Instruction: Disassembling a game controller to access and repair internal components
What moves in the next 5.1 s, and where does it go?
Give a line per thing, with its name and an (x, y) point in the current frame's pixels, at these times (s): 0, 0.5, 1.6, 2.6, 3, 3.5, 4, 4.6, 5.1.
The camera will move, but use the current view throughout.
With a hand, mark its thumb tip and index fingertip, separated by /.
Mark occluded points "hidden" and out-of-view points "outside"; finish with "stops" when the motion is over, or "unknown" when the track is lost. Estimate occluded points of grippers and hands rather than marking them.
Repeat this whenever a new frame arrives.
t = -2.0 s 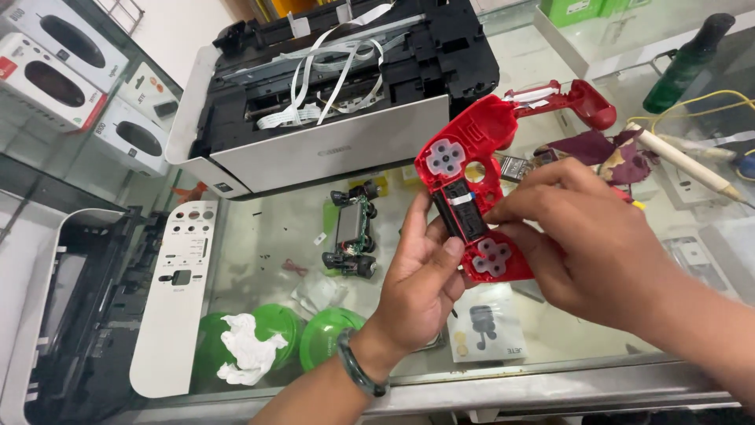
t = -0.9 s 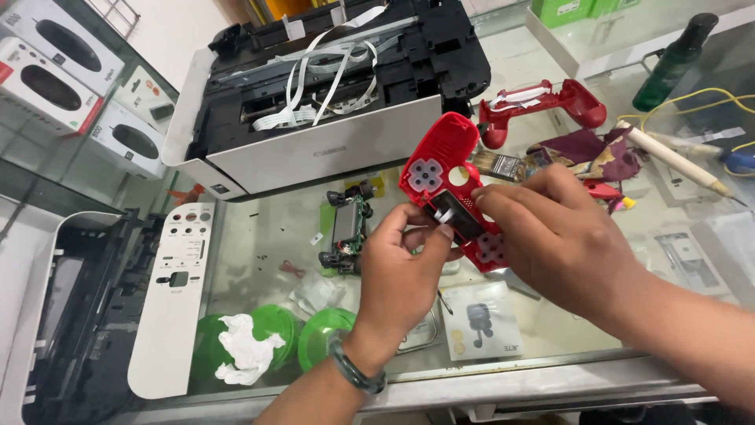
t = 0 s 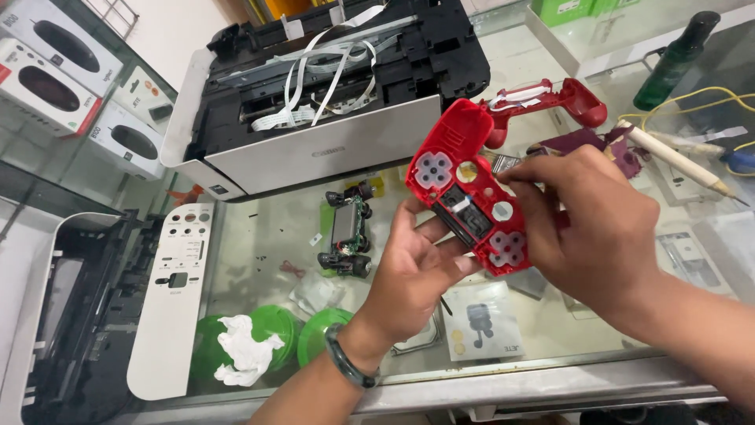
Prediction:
red controller front shell: (472, 198) (472, 213) (470, 216) (467, 212) (462, 210) (457, 212) (446, 224) (435, 243) (414, 230)
left hand: (471, 259)/(445, 191) (481, 275)/(462, 203) (494, 276)/(481, 199) (494, 270)/(472, 195) (492, 268)/(470, 190) (488, 267)/(458, 188) (482, 267)/(432, 203) (467, 278)/(395, 202) (468, 261)/(395, 184)
right hand: (526, 176)/(514, 171) (510, 183)/(506, 181) (525, 255)/(499, 249) (512, 265)/(499, 257) (514, 259)/(492, 249) (529, 251)/(503, 251) (522, 275)/(503, 254) (516, 272)/(510, 259) (496, 266)/(493, 242)

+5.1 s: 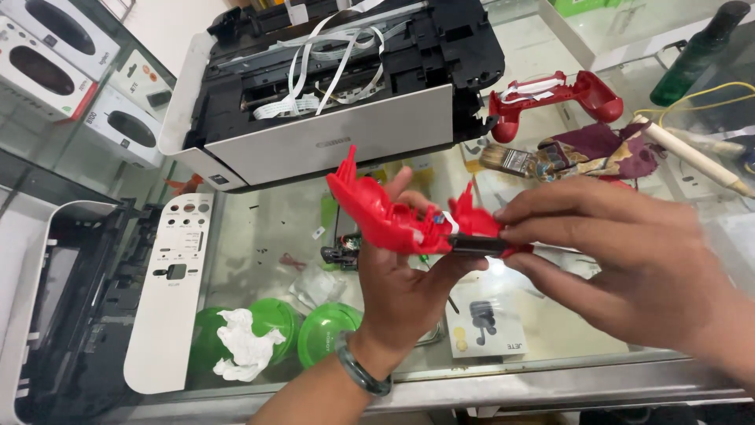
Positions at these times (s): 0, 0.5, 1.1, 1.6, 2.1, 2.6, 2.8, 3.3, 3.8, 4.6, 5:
red controller front shell: (422, 224) (434, 219) (432, 219) (428, 214) (431, 218) (430, 221) (433, 218) (426, 218) (425, 224) (463, 208) (455, 214)
left hand: (478, 258)/(403, 176) (486, 262)/(446, 201) (484, 260)/(444, 201) (481, 252)/(439, 193) (484, 254)/(442, 201) (475, 257)/(434, 191) (478, 252)/(436, 197) (485, 253)/(440, 200) (476, 263)/(426, 198) (486, 262)/(451, 183) (476, 264)/(426, 173)
right hand: (508, 263)/(505, 239) (514, 248)/(501, 242) (514, 265)/(497, 244) (501, 260)/(509, 255) (505, 255)/(495, 242) (506, 242)/(491, 240) (511, 226)/(502, 240) (500, 240)/(494, 230) (516, 240)/(491, 239) (510, 244)/(505, 243) (523, 252)/(509, 238)

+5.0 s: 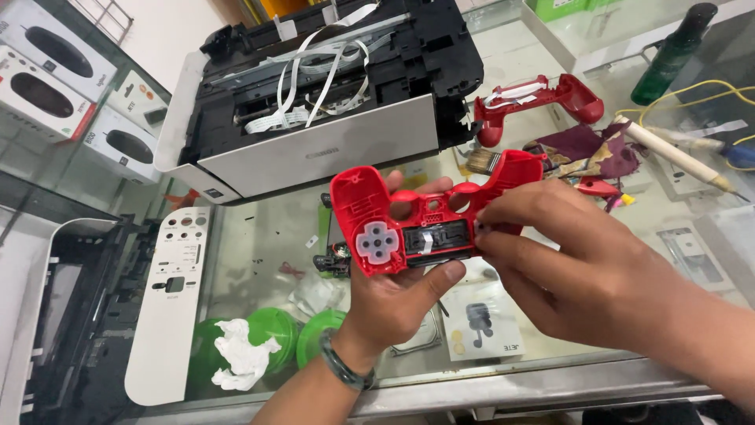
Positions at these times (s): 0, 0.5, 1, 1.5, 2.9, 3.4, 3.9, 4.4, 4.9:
red controller front shell: (433, 221) (419, 217) (416, 235) (428, 241) (460, 264) (453, 244) (454, 238) (480, 276) (487, 284)
metal tweezers: (540, 238) (540, 238) (540, 238) hidden hidden hidden (535, 172) (520, 251) (504, 244)
left hand: (455, 268)/(405, 182) (440, 260)/(389, 182) (439, 281)/(381, 210) (450, 289)/(388, 218) (450, 241)/(468, 235) (415, 228)/(459, 191) (417, 239)/(448, 202) (457, 309)/(456, 194) (472, 339)/(465, 212)
right hand: (498, 256)/(484, 243) (565, 209)/(561, 200) (486, 271)/(508, 255) (489, 280)/(479, 221) (480, 225)/(490, 237) (526, 247)/(538, 260) (546, 187)/(536, 151) (547, 249)/(518, 233) (533, 259)/(518, 238)

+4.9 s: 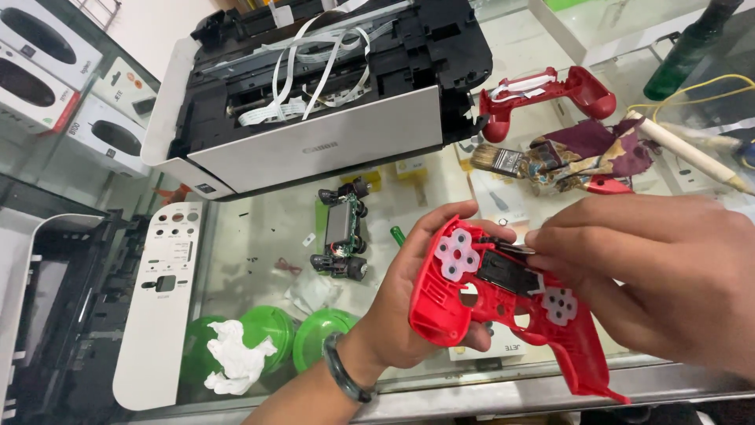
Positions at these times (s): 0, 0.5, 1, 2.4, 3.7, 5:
red controller front shell: (498, 289) (511, 296) (511, 300) (498, 303) (466, 321) (464, 331)
metal tweezers: (519, 248) hidden hidden (555, 209) (566, 254) (548, 283)
left hand: (483, 350)/(474, 211) (505, 359)/(500, 224) (513, 362)/(508, 230) (467, 279)/(495, 272) (466, 288)/(469, 244) (472, 302)/(469, 258)
right hand: (549, 263)/(533, 240) (542, 258)/(515, 242) (549, 281)/(530, 264) (530, 241)/(534, 236) (544, 278)/(551, 262) (521, 302)/(515, 288)

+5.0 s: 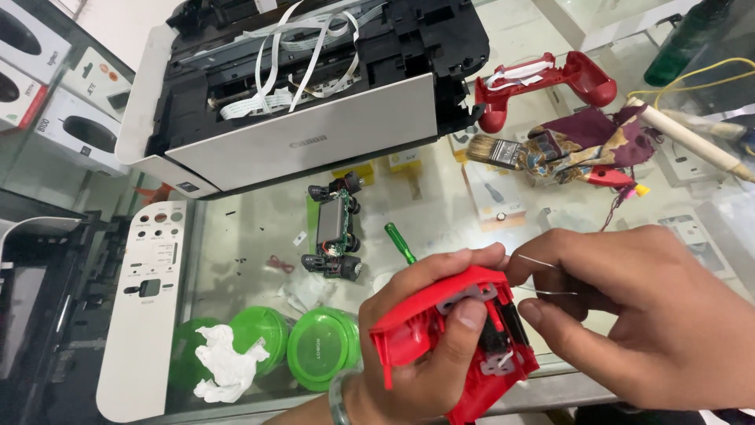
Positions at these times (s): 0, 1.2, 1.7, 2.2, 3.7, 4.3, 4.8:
red controller front shell: (466, 336) (462, 316) (459, 308) (460, 315) (454, 300) (458, 298) (457, 288)
metal tweezers: (552, 281) (525, 238) (517, 234) (527, 237) (497, 261) (492, 259) hidden
left hand: (474, 306)/(469, 258) (452, 273)/(444, 227) (450, 266)/(442, 219) (456, 278)/(447, 233) (439, 262)/(430, 221) (448, 254)/(438, 216) (437, 242)/(435, 213)
right hand: (523, 301)/(517, 287) (495, 279)/(485, 276) (495, 265)/(481, 265) (494, 280)/(489, 277) (521, 268)/(520, 262) (516, 263)/(532, 283) (512, 261)/(504, 276)

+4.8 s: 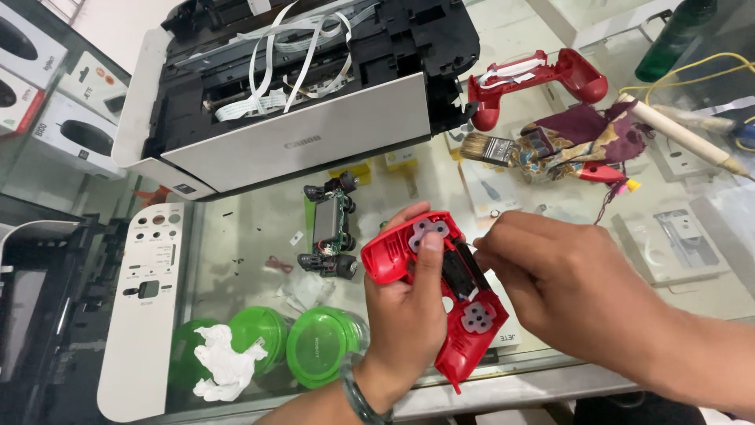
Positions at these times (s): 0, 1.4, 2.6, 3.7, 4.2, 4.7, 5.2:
red controller front shell: (448, 283) (444, 273) (442, 274) (416, 262) (417, 260) (421, 268) (408, 271)
metal tweezers: hidden hidden hidden (509, 167) (490, 145) hidden hidden
left hand: (427, 238)/(427, 210) (421, 226)/(414, 198) (423, 225)/(424, 204) (395, 208)/(396, 187) (397, 210)/(400, 188) (404, 216)/(406, 188) (381, 225)/(380, 191)
right hand: (502, 256)/(495, 271) (479, 238)/(476, 247) (461, 241)/(463, 246) (515, 193)/(523, 181) (522, 164)/(481, 162) (504, 163)/(503, 169) (489, 205)/(477, 203)

